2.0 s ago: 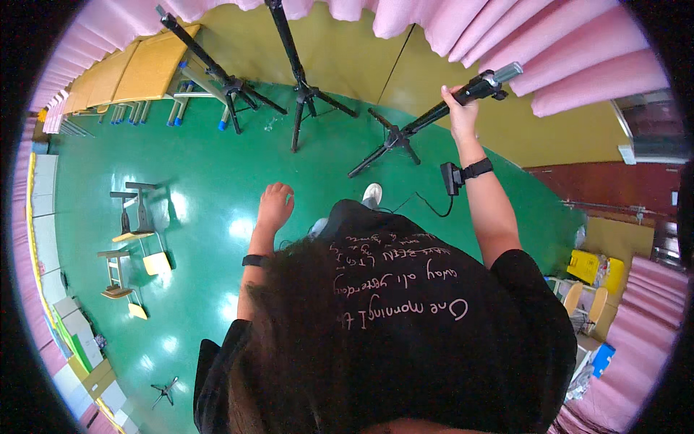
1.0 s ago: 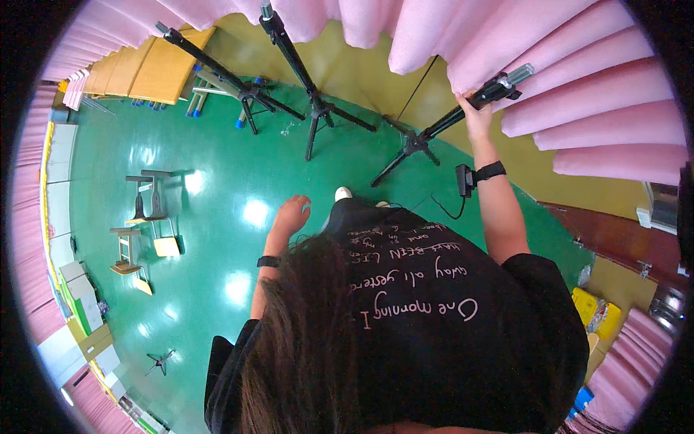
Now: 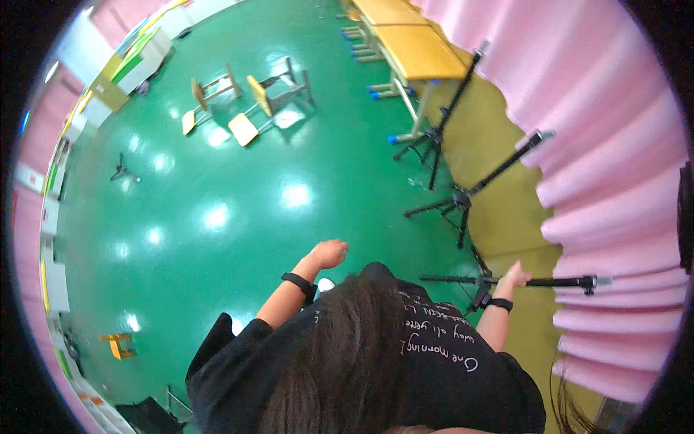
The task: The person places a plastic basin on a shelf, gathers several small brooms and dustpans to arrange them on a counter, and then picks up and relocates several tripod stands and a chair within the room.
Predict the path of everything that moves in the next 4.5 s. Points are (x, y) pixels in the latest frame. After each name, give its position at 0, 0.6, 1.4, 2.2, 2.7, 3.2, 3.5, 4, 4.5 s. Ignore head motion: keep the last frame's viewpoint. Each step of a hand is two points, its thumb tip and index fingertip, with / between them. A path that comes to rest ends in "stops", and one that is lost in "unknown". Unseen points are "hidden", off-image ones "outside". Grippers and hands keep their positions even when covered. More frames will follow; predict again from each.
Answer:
left hand: (341, 254)/(344, 251) (258, 288)/(261, 287) (205, 253)/(206, 253) (145, 215)/(147, 216) (133, 196)/(135, 197) (116, 183)/(118, 186) (115, 179)/(116, 180) (107, 172)/(109, 174) (107, 169)/(109, 172)
right hand: (519, 261)/(526, 270) (310, 164)/(311, 169) (207, 143)/(211, 149) (168, 138)/(163, 131) (145, 123)/(146, 119) (130, 124)/(130, 122) (127, 122)/(126, 122) (117, 119)/(116, 119) (107, 127)/(106, 128)

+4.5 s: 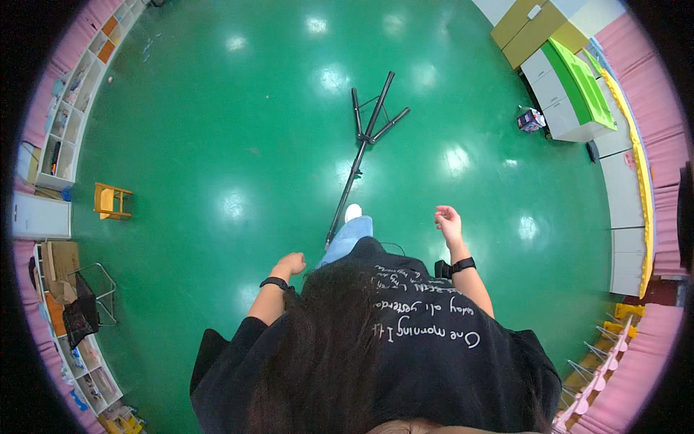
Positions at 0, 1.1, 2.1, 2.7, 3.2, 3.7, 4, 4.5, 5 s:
black tripod stand: (359, 159) (359, 159) (359, 160) (328, 99) (280, 126) (218, 213) (197, 265) (184, 372) (196, 428)
left hand: (303, 264)/(301, 263) (378, 240)/(377, 242) (375, 224)/(367, 225) (384, 265)/(386, 267) (377, 303)/(373, 301) (409, 355)/(406, 354) (385, 361)/(382, 359) (365, 404)/(366, 401) outside
right hand: (437, 215)/(437, 207) (380, 158)/(378, 159) (356, 177)/(351, 174) (325, 116)/(326, 111) (290, 155)/(288, 147) (220, 234)/(220, 225) (200, 290)/(199, 283) (194, 383)/(193, 379) outside/(198, 433)

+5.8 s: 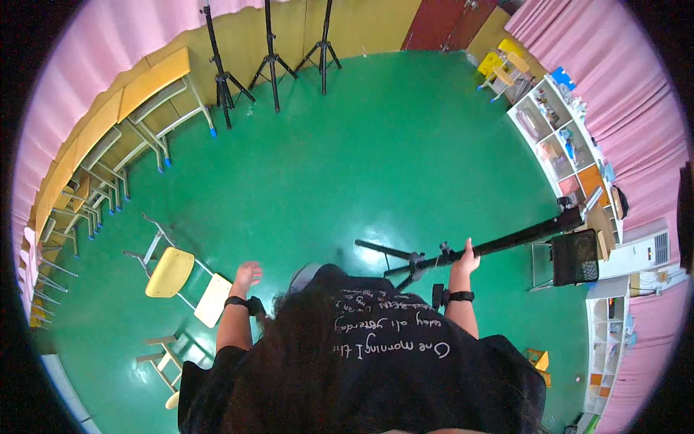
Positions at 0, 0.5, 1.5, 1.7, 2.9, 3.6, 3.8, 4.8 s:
black tripod stand: (472, 252) (474, 162) (448, 50) (443, 39) (392, 13) (385, 20) (378, 21) (373, 17)
left hand: (256, 264)/(259, 263) (266, 186)/(266, 188) (332, 103)/(332, 107) (328, 99)/(328, 103) (361, 61)/(359, 64) (377, 54)/(375, 58) (376, 50)/(374, 53) (345, 51)/(343, 54)
right hand: (471, 241)/(472, 248) (470, 153)/(472, 159) (444, 45)/(446, 46) (438, 35)/(440, 35) (387, 8)/(388, 9) (382, 16)/(381, 17) (378, 17)/(378, 17) (446, 55)/(445, 58)

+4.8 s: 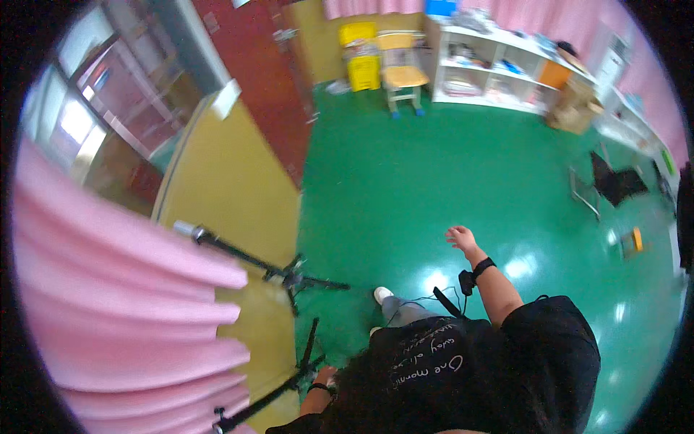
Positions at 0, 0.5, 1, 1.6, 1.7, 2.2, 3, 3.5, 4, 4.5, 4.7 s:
black mesh-back chair with chrome armrests: (613, 182) (613, 182) (613, 182) (613, 182) (613, 182) (613, 182) (613, 182) (613, 182) (610, 188) (611, 190) (605, 198)
left hand: (336, 364)/(337, 364) (370, 321)/(367, 322) (489, 274)/(485, 273) (549, 276)/(545, 276) (574, 278)/(570, 278) (587, 277)/(584, 278) (621, 242)/(619, 244) (639, 184)/(631, 185) (631, 173)/(627, 174) (629, 179)/(625, 175) (630, 183)/(626, 179)
right hand: (452, 230)/(450, 231) (554, 313)/(545, 314) (563, 349)/(568, 343) (582, 378)/(586, 379) (594, 374)/(599, 374) (623, 351)/(625, 352) (650, 298)/(649, 297) (658, 262)/(657, 262) (643, 198)/(641, 199) (634, 193)/(632, 193) (632, 190)/(629, 183)

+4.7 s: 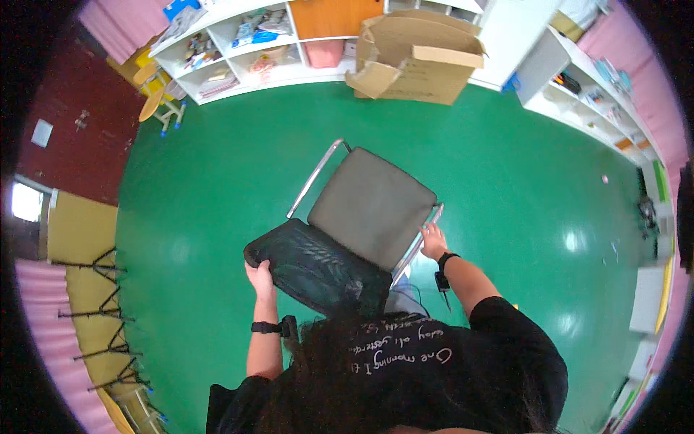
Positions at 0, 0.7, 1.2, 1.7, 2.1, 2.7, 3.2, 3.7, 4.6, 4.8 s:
black mesh-back chair with chrome armrests: (350, 239) (351, 241) (367, 237) (407, 259) (399, 317) (370, 401) (341, 352) (355, 323) (355, 312) (347, 311)
left hand: (266, 261)/(256, 248) (270, 265)/(262, 253) (287, 239)/(281, 220) (321, 251)/(325, 220) (308, 294)/(334, 267) (366, 417)/(412, 424) (389, 357)/(415, 376) (414, 353)/(424, 369) (416, 369)/(414, 383) (388, 386)/(383, 396)
right hand: (423, 249)/(421, 229) (425, 243)/(425, 237) (444, 259)/(443, 255) (466, 325)/(470, 321) (402, 400)/(409, 397) (307, 431)/(311, 432) (266, 347)/(269, 349) (288, 298)/(290, 298) (313, 254)/(310, 257) (327, 244)/(323, 248)

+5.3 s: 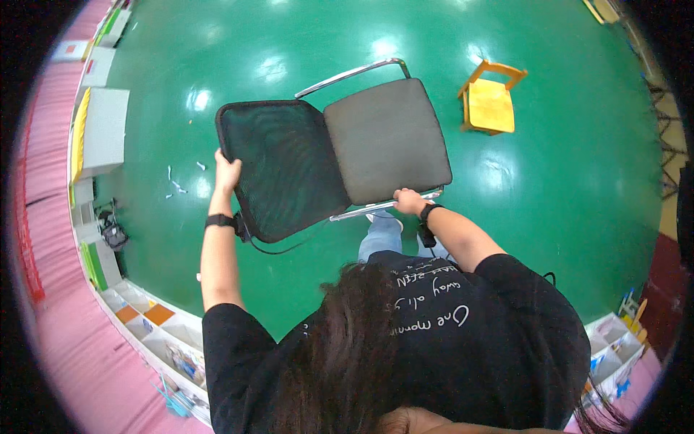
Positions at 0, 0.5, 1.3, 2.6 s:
black mesh-back chair with chrome armrests: (338, 155) (293, 167) (293, 167) hidden
left hand: (238, 161)/(222, 148) (294, 317)/(289, 312) (318, 360)/(321, 356) (240, 368)/(240, 367)
right hand: (395, 204)/(396, 198) (466, 174)/(468, 173) (289, 262)/(294, 260) (193, 295)/(193, 292)

